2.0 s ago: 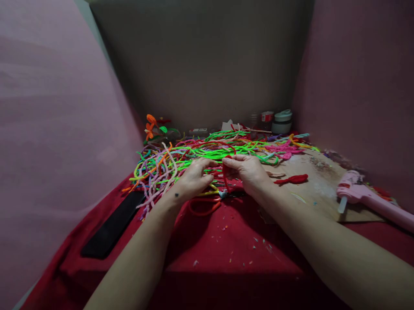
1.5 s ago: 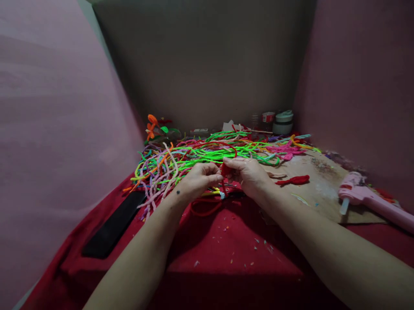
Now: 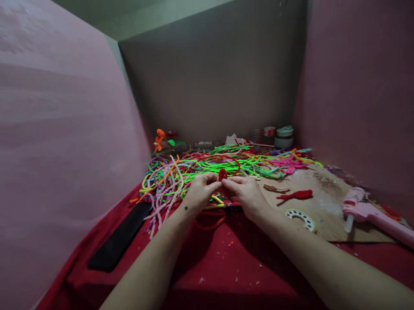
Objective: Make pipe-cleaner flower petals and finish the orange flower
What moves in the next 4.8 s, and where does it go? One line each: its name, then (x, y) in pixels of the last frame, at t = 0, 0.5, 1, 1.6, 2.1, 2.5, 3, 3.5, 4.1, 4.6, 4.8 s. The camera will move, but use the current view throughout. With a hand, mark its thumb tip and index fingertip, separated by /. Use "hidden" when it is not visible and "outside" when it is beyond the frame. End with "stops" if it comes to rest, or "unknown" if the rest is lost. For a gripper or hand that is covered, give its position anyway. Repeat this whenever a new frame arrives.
red pipe-cleaner petal: (223, 177) (219, 183) (219, 186) (219, 183) (221, 182) (218, 182) (220, 182) (219, 185) (218, 188) (220, 185) (225, 176)
right hand: (223, 180)/(224, 188) (218, 189)/(222, 199) (218, 194)/(224, 202) (218, 188)/(224, 197) (220, 187)/(225, 197) (218, 187)/(222, 195) (217, 190)/(223, 197) (219, 191)/(223, 201) (218, 196)/(224, 203) (219, 191)/(223, 199) (223, 179)/(225, 187)

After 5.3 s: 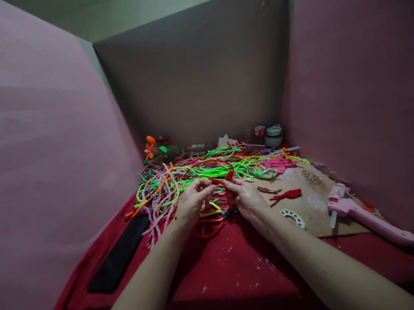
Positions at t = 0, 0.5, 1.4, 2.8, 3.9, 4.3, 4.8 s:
red pipe-cleaner petal: (227, 182) (224, 188) (225, 186) (226, 183) (226, 168) (283, 190) (279, 188)
left hand: (219, 188)/(216, 190) (229, 197)/(227, 203) (224, 193)/(224, 190) (219, 191)/(221, 186) (221, 176)/(221, 179) (268, 190)/(268, 192) (269, 188)/(267, 187)
right hand: (223, 184)/(225, 183) (221, 189)/(228, 193) (221, 188)/(223, 190) (222, 188)/(222, 192) (219, 196)/(220, 206) (206, 220)/(201, 211) (206, 218)/(198, 208)

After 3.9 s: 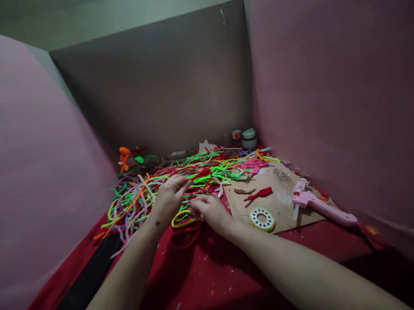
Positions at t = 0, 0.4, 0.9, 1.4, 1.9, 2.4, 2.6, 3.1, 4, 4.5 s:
red pipe-cleaner petal: (199, 176) (256, 191) (253, 189) (250, 190) stops
red pipe cleaner: (205, 169) (205, 169) (205, 169) (193, 165) (199, 172) (191, 177) (187, 177) (181, 189) stops
left hand: (195, 184)/(195, 188) (243, 193)/(244, 195) (244, 191)/(243, 190) (185, 167)/(186, 168) (189, 186)/(196, 183) (187, 184)/(189, 192) (189, 183)/(191, 190) (186, 184)/(185, 189) (187, 192)/(191, 195) (189, 194)/(191, 197)
right hand: (194, 205)/(195, 215) (182, 232)/(178, 223) (182, 229)/(175, 221) (185, 227)/(189, 234) (209, 171)/(206, 178) (202, 180)/(200, 182) (198, 186)/(196, 190) (191, 202)/(189, 211) (188, 199)/(189, 210) (192, 198)/(187, 210)

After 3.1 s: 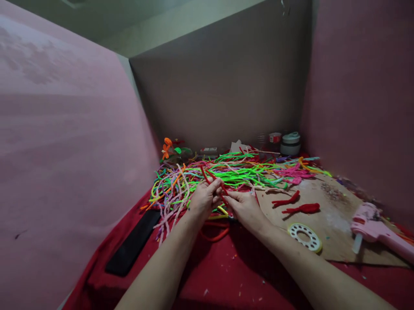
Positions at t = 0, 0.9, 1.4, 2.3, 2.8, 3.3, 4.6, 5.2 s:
red pipe cleaner: (217, 183) (216, 183) (218, 183) (217, 183) (217, 184) (213, 187) (220, 198) (220, 193)
left hand: (223, 178)/(220, 184) (224, 186)/(226, 190) (225, 188)/(225, 192) (225, 190)/(225, 191) (228, 192)/(225, 194) (216, 180)/(216, 182) (226, 193)/(218, 196) (231, 195)/(226, 195)
right hand: (225, 197)/(221, 205) (224, 193)/(223, 204) (227, 193)/(221, 204) (226, 197)/(225, 198) (223, 198)/(224, 204) (220, 207)/(222, 210) (225, 200)/(223, 205) (227, 203)/(224, 203)

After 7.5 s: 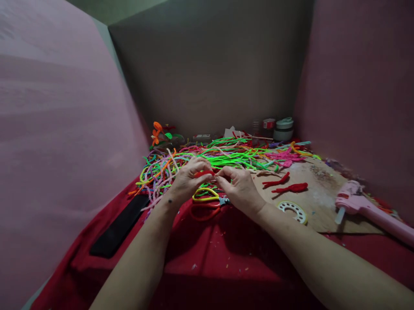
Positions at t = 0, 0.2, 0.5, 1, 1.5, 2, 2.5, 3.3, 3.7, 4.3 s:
red pipe cleaner: (210, 173) (213, 168) (212, 168) (215, 172) (213, 178) (215, 178) (218, 173) (220, 170) (220, 171) (222, 175)
left hand: (215, 176)/(214, 179) (216, 175)/(214, 181) (214, 171)/(209, 178) (217, 179)/(216, 184) (213, 174)/(211, 180) (214, 176)/(212, 179) (216, 177)/(214, 179) (219, 171)/(215, 174) (219, 175)/(217, 179) (225, 177)/(220, 184)
right hand: (219, 178)/(218, 185) (219, 178)/(218, 185) (216, 175)/(218, 182) (216, 177)/(205, 175) (215, 178)/(213, 183) (215, 184)/(215, 186) (218, 177)/(220, 179) (221, 175)/(221, 175) (222, 178)/(222, 180) (223, 179)/(225, 180)

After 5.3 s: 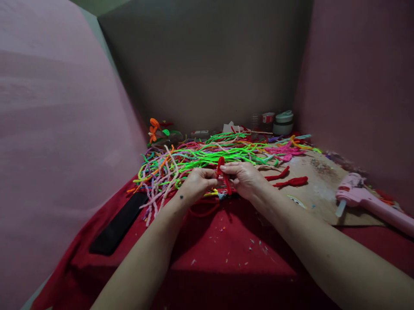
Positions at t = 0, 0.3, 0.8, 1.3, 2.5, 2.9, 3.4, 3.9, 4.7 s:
left hand: (224, 184)/(220, 188) (225, 182)/(222, 179) (227, 177)/(223, 179) (213, 169)/(210, 170) (217, 173)/(214, 172) (220, 173)/(221, 172) (218, 183)/(215, 185) (226, 176)/(224, 179) (220, 174)/(218, 179)
right hand: (220, 169)/(224, 168) (218, 168)/(221, 168) (222, 162)/(225, 168) (214, 176)/(221, 181) (215, 170)/(217, 175) (219, 163)/(220, 164) (223, 160)/(228, 166) (221, 162)/(225, 168) (218, 166)/(219, 168)

